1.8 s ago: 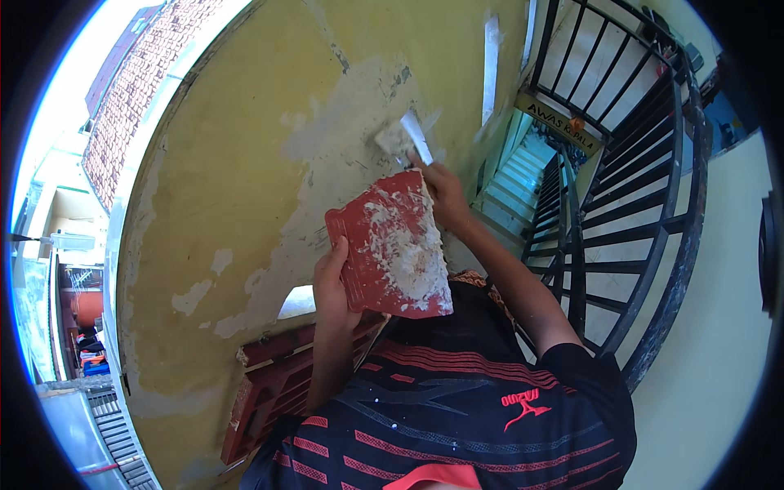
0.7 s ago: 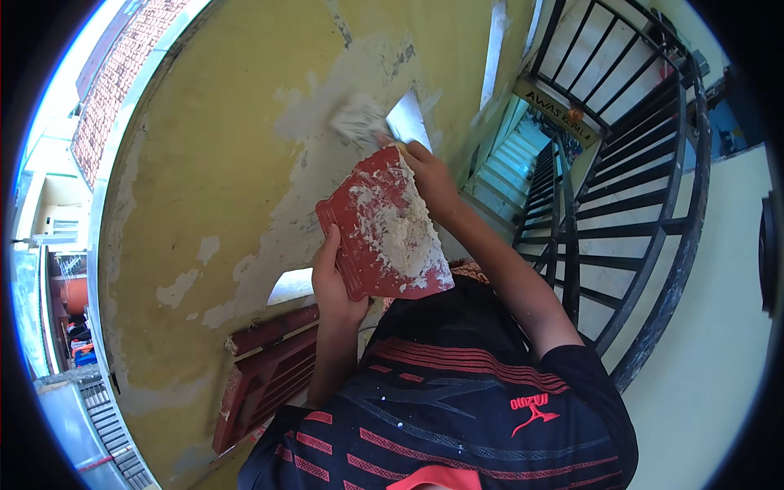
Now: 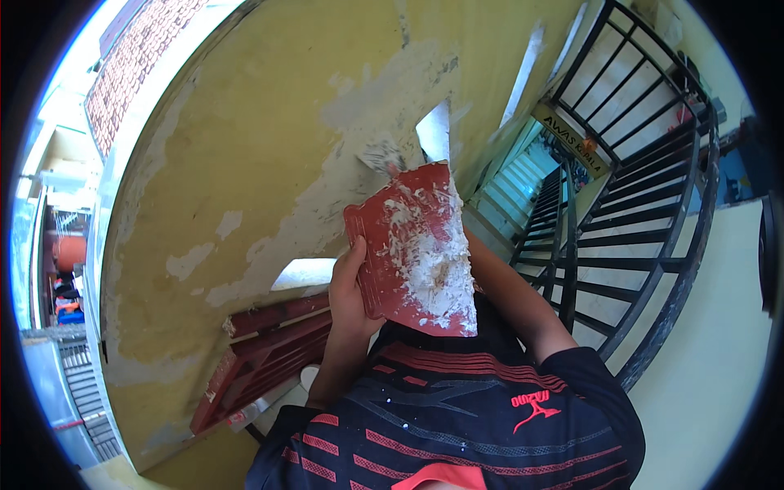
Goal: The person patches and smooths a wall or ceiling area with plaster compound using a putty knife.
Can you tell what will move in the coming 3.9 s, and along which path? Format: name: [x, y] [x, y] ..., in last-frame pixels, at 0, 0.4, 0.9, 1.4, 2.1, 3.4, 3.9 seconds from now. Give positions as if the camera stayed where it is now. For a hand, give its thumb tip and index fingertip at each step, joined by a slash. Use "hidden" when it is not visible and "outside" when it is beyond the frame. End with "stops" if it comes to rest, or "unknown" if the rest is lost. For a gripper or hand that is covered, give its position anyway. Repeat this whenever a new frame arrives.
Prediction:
red tile piece with plaster: [415, 249] [408, 267] [409, 279] [401, 290] [378, 258] [365, 232] [353, 234]
yellow-handled putty knife: [394, 169] [353, 151] [337, 171] [346, 154] [462, 185] [422, 266] [416, 253]
left hand: [351, 240]/[376, 225] [346, 259]/[369, 241] [349, 267]/[377, 253] [345, 278]/[373, 261] [334, 265]/[352, 247] [324, 249]/[337, 232] [315, 256]/[324, 236]
right hand: [398, 193]/[394, 173] [367, 203]/[355, 158] [360, 198]/[339, 173] [364, 180]/[343, 157] [477, 194]/[453, 185] [420, 253]/[410, 267] [424, 248]/[406, 255]

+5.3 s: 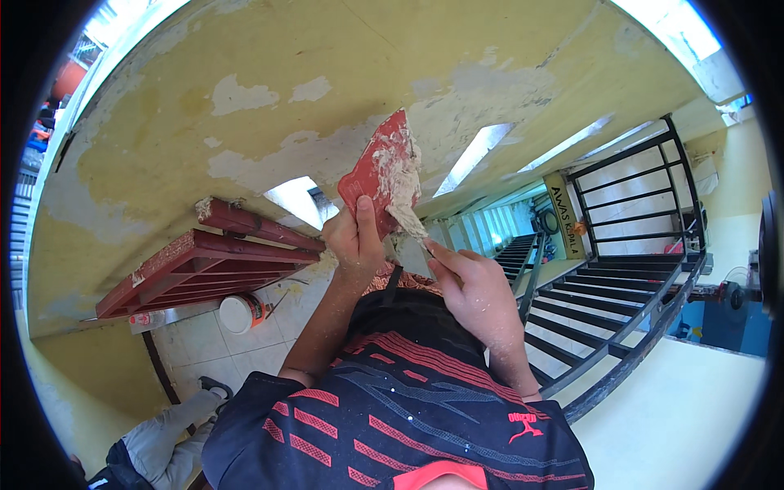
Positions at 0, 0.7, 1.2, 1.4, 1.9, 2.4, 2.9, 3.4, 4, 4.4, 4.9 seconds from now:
red tile piece with plaster: [383, 175] [346, 226] [336, 239] [340, 236] [361, 225] [372, 225] [378, 226] [389, 232] [388, 228] [389, 219] [395, 222]
yellow-handled putty knife: [423, 240] [461, 184] [433, 127] [434, 129] [423, 141] [425, 144] [401, 145] [392, 123] [419, 135] [410, 119] [445, 122]
left hand: [360, 198]/[369, 188] [298, 229]/[316, 214] [283, 244]/[302, 227] [287, 240]/[306, 223] [307, 226]/[327, 210] [319, 222]/[340, 208] [322, 219]/[343, 204] [336, 220]/[358, 207] [329, 222]/[351, 201] [329, 217]/[352, 194] [338, 218]/[360, 196]
right hand: [440, 264]/[434, 239] [455, 210]/[461, 185] [424, 144]/[436, 123] [425, 147]/[434, 126] [421, 161]/[427, 136] [420, 161]/[429, 136] [398, 175]/[398, 142] [392, 160]/[396, 126] [417, 166]/[421, 135] [409, 158]/[414, 128] [434, 154]/[448, 125]

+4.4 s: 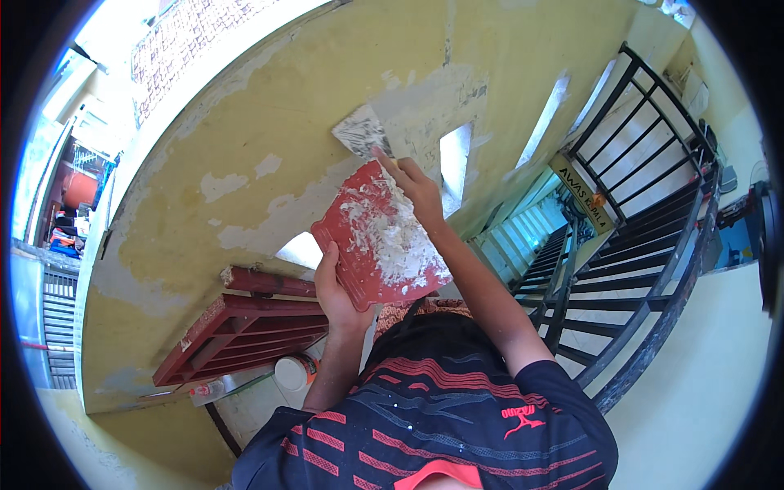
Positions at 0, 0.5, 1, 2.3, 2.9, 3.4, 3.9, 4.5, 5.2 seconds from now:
red tile piece with plaster: [380, 238] [387, 239] [392, 240] [409, 254] [410, 252] [412, 247] [436, 242] [433, 248] [431, 246]
yellow-handled putty knife: [377, 151] [407, 142] [420, 149] [413, 180] [430, 171] [433, 171] [437, 152] [465, 147] [479, 135]
left hand: [328, 248]/[345, 225] [336, 247]/[353, 226] [340, 245]/[356, 224] [359, 252]/[378, 242] [361, 248]/[382, 236] [367, 244]/[384, 230] [383, 236]/[401, 223] stops
right hand: [389, 183]/[382, 156] [408, 173]/[408, 144] [419, 175]/[420, 146] [416, 213]/[416, 184] [433, 191]/[430, 168] [436, 193]/[432, 171] [433, 173]/[432, 148] [459, 154]/[464, 136] [471, 147]/[475, 128]

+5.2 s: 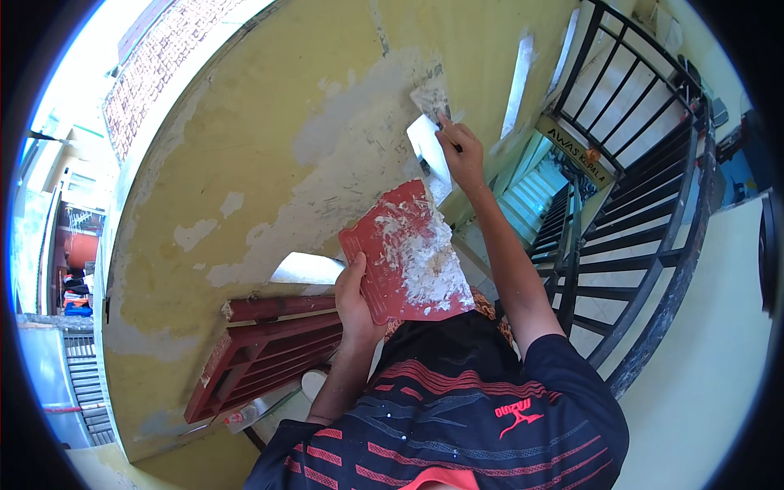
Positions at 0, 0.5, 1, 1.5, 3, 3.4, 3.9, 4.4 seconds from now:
red tile piece with plaster: [405, 255] [407, 250] [391, 243] [383, 233] [391, 222] [397, 222] [399, 214] [396, 221]
yellow-handled putty knife: [441, 120] [438, 142] [433, 149] [421, 148] [426, 155] [428, 119] [412, 143] [405, 136]
left hand: [355, 254]/[374, 236] [357, 250]/[375, 234] [344, 246]/[361, 232] [336, 236]/[353, 220] [341, 216]/[359, 202] [347, 216]/[366, 204] [350, 209]/[368, 199] [345, 221]/[364, 210]
right hand: [435, 134]/[436, 114] [431, 155]/[434, 135] [438, 164]/[439, 145] [424, 164]/[423, 142] [431, 155]/[430, 135] [425, 136]/[426, 113] [415, 161]/[413, 140] [407, 157]/[405, 131]

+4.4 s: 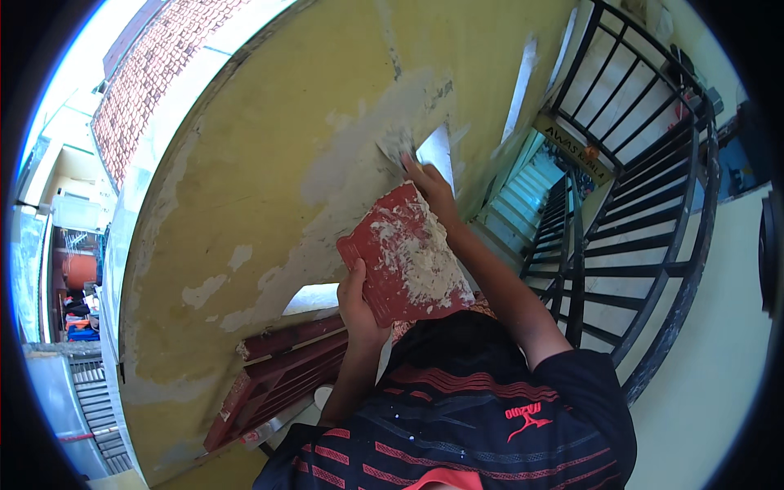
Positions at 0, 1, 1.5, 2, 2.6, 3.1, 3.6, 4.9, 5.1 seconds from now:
red tile piece with plaster: [404, 256] [395, 276] [393, 285] [392, 292] [383, 296] [383, 300] [367, 302] [367, 319] [360, 323]
yellow-handled putty knife: [405, 159] [383, 177] [352, 189] [370, 183] [384, 198] [391, 197] [459, 238] [429, 303] [420, 309]
left hand: [352, 261]/[370, 246] [346, 289]/[361, 270] [343, 295]/[359, 275] [348, 305]/[362, 286] [339, 307]/[356, 289] [342, 305]/[358, 292] [333, 314]/[346, 301] [337, 318]/[355, 316] [330, 328]/[347, 320]
right hand: [409, 182]/[406, 155] [395, 205]/[383, 178] [378, 219]/[359, 197] [383, 212]/[369, 189] [395, 221]/[381, 202] [395, 228]/[387, 200] [467, 250]/[456, 229] [438, 294]/[429, 303] [428, 302]/[423, 308]

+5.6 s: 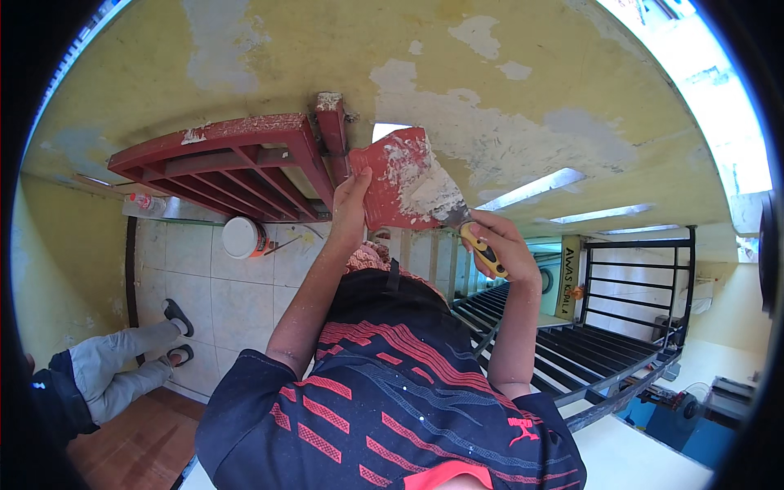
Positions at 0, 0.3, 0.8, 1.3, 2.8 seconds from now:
red tile piece with plaster: [401, 180] [399, 181] [389, 179] [394, 180] [490, 245]
yellow-handled putty knife: [463, 224] [494, 215] [502, 226] [513, 224] [597, 306]
left hand: [365, 171]/[381, 169] [363, 171]/[378, 166] [352, 173]/[368, 167] [359, 169]/[375, 166] [498, 218]/[495, 228]
right hand: [477, 227]/[462, 220] [506, 223]/[489, 218] [514, 231]/[499, 222] [524, 233]/[510, 228] [601, 313]/[591, 304]

